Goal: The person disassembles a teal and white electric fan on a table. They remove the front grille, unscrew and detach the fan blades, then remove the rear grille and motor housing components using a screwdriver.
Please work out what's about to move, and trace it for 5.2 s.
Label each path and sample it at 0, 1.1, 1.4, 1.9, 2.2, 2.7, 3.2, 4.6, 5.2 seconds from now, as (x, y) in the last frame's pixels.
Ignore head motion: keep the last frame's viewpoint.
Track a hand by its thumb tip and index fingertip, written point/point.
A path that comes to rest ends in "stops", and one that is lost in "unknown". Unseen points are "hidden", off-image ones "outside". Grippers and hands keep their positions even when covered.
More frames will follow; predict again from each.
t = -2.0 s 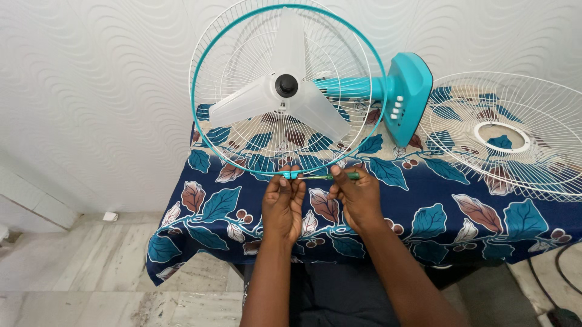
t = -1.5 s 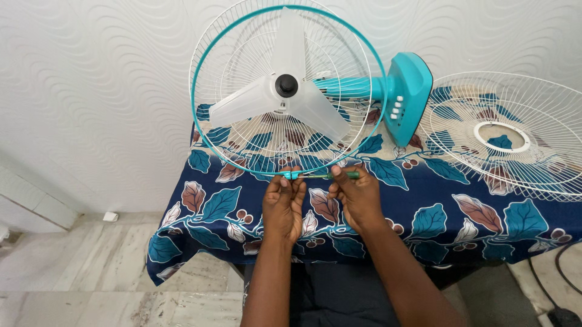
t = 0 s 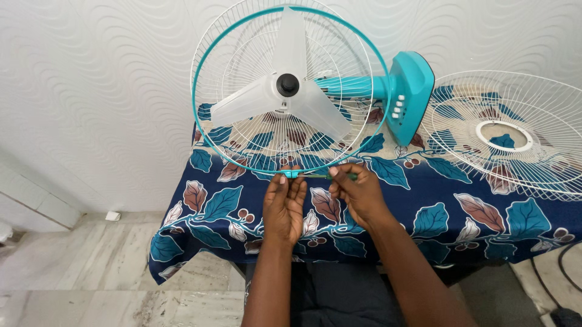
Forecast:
teal plastic grille rim ring: (291, 90) (291, 91) (291, 91) (291, 92) (290, 92) (282, 90) (278, 90) (283, 87) (413, 18)
green-handled screwdriver: (329, 176) (328, 179) (328, 179) (335, 185) (329, 205) (317, 202) (318, 201) (324, 188) (415, 173)
left hand: (284, 179)/(286, 170) (285, 180)/(288, 169) (292, 184)/(289, 169) (291, 183)/(290, 168) (283, 182)/(288, 170) (287, 180)/(288, 175) (290, 181)/(288, 175) (236, 153)/(228, 145) (317, 105)/(323, 97)
right hand: (333, 171)/(332, 173) (329, 177)/(328, 175) (331, 176)/(329, 175) (337, 175)/(336, 172) (311, 188)/(313, 160) (299, 180)/(300, 165) (299, 180)/(298, 165) (312, 168)/(310, 156) (414, 144)/(416, 135)

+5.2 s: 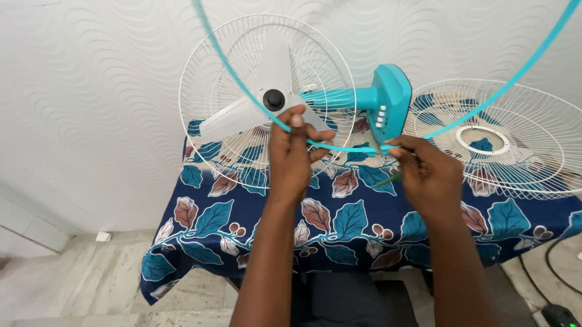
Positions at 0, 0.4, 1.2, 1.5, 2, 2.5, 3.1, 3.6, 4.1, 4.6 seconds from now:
teal plastic grille rim ring: (387, 32) (516, 57) (508, 128) (505, 129) (424, 119) stops
green-handled screwdriver: (391, 179) (468, 195) (473, 202) (469, 197) (463, 184) (360, 162) (316, 165) (316, 165) (316, 165) hidden
teal fan body with white rear grille: (323, 99) (323, 99) (323, 99) (323, 99) (323, 99) (323, 99) (313, 97) (298, 94) (302, 100) (301, 100)
black blade cap nut: (274, 100) (274, 100) (274, 100) (274, 100) (274, 100) (274, 100) (271, 100) (253, 100) (263, 108) (261, 107)
translucent three-blade fan propeller: (274, 103) (274, 103) (274, 103) (274, 103) (274, 103) (274, 103) (271, 102) (253, 103) (262, 110) (259, 109)
left hand: (298, 117)/(304, 109) (418, 116)/(411, 111) (417, 165)/(415, 151) (437, 176)/(446, 153) (400, 162)/(405, 151) (305, 174)/(297, 167) (203, 148)/(207, 145) (185, 160)/(189, 150) (188, 162)/(189, 150) (242, 118)/(234, 102)
right hand: (392, 151)/(393, 142) (489, 162)/(492, 161) (486, 171)/(482, 175) (482, 167)/(484, 171) (467, 168)/(475, 166) (358, 145)/(362, 145) (378, 105)/(408, 85) (371, 103)/(390, 88) (375, 109)/(399, 91) (265, 124)/(268, 98)

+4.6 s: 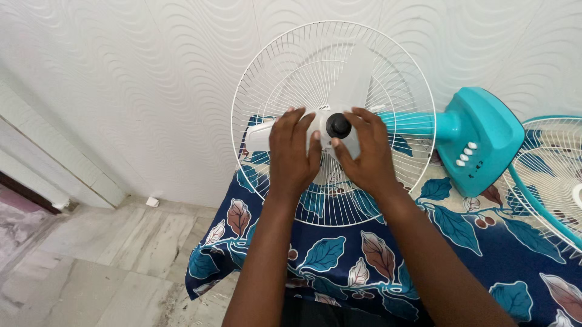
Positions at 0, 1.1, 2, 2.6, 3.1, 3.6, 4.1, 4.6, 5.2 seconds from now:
left hand: (316, 136)/(310, 116) (345, 137)/(337, 118) (350, 115)/(331, 133) (353, 124)/(326, 130) (356, 132)/(325, 130) (354, 124)/(330, 132) (350, 142)/(336, 117) (339, 141)/(323, 115) (357, 151)/(334, 113)
right hand: (338, 144)/(349, 116) (338, 146)/(353, 125) (348, 169)/(360, 129) (349, 166)/(366, 132) (341, 170)/(370, 134) (357, 164)/(359, 134) (365, 162)/(360, 132) (365, 158)/(360, 131) (365, 156)/(360, 131)

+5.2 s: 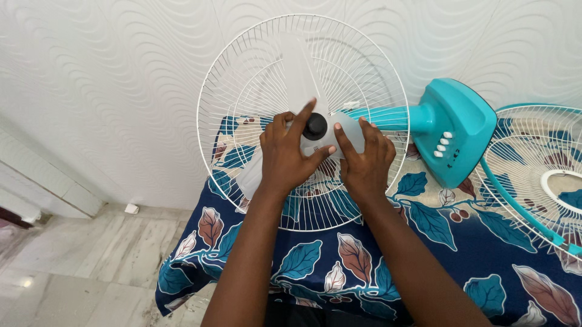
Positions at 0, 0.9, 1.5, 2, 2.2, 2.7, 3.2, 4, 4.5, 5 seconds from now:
black blade cap nut: (315, 126) (314, 125) (314, 126) (315, 126) (315, 126) (315, 125) (315, 125) (316, 126) (316, 132) (303, 132)
left hand: (335, 149)/(308, 109) (328, 151)/(306, 102) (327, 151)/(306, 109) (325, 150)/(301, 104) (325, 151)/(306, 112) (325, 151)/(306, 106) (327, 149)/(299, 106) (326, 149)/(308, 109) (326, 148)/(313, 104) (320, 134)/(299, 107)

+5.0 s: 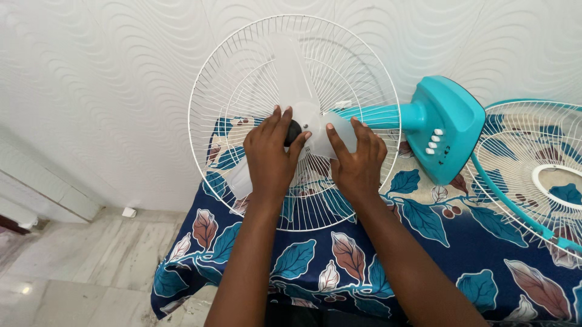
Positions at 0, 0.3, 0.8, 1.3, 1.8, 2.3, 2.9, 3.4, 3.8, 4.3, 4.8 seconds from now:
black blade cap nut: (292, 133) (303, 157) (304, 172) (303, 172) (304, 173) (387, 169) (550, 180) (552, 195) (554, 206) stops
left hand: (311, 134)/(289, 108) (323, 159)/(300, 141) (320, 167)/(307, 159) (317, 167)/(306, 159) (318, 165)/(309, 169) (388, 168)/(384, 157) (465, 217)/(466, 201) (454, 223)/(452, 214) (417, 188)/(415, 182) (298, 154)/(290, 154) (302, 157)/(285, 150)
right hand: (334, 156)/(329, 125) (326, 161)/(338, 126) (314, 167)/(326, 132) (315, 166)/(330, 131) (324, 167)/(335, 138) (391, 172)/(390, 157) (539, 187)/(552, 184) (528, 201)/(536, 202) (485, 167)/(491, 162) (327, 173)/(345, 132) (333, 171)/(351, 132)

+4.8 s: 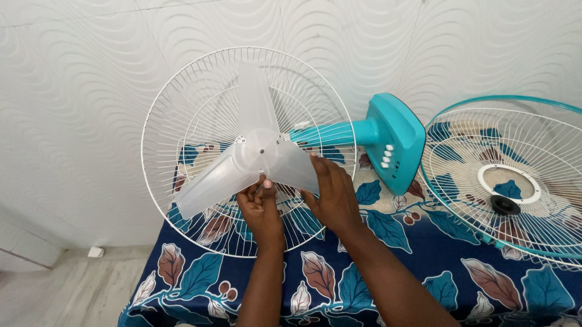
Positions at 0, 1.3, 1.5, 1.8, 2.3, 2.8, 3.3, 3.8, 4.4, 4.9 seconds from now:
translucent three-blade fan propeller: (262, 151) (262, 150) (262, 150) (263, 152) (263, 150) (270, 146) (331, 145) (428, 133) (511, 170) (512, 176)
left hand: (268, 183)/(252, 177) (264, 148)/(257, 146) (264, 147)/(259, 146) (265, 155)/(256, 151) (271, 161)/(259, 154) (279, 156)/(263, 146) (329, 163)/(326, 148) (389, 184)/(386, 168) (416, 225)/(412, 228) (411, 219)/(409, 225)
right hand: (302, 193)/(313, 154) (302, 194)/(318, 157) (303, 194)/(318, 157) (303, 194)/(317, 156) (303, 193)/(319, 156) (301, 191)/(325, 155) (349, 174)/(343, 159) (426, 171)/(425, 165) (491, 187)/(500, 180) (480, 182)/(494, 185)

